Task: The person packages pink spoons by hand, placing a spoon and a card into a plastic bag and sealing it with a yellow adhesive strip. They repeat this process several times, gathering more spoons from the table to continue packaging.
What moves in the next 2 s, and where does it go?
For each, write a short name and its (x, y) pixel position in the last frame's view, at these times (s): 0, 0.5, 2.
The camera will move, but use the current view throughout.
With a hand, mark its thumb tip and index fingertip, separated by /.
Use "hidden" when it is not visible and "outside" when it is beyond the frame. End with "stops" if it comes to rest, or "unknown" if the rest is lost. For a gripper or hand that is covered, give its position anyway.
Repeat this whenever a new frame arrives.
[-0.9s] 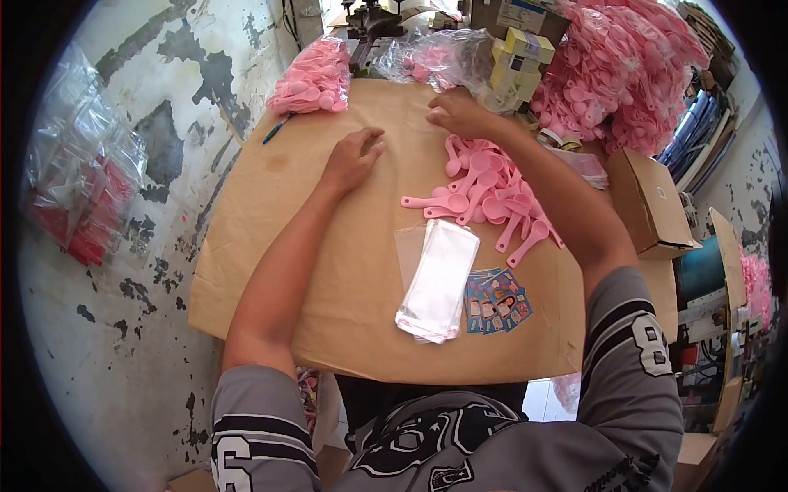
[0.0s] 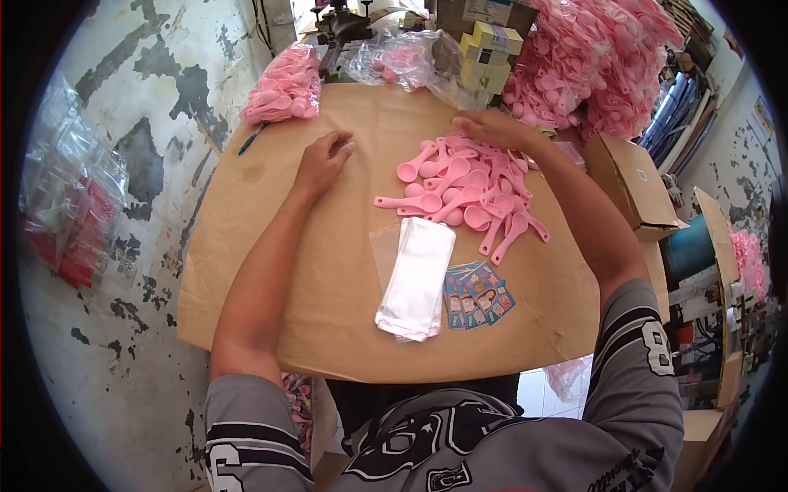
right hand: (458, 127)/(457, 126) (486, 147)/(473, 137) (436, 148)/(436, 140)

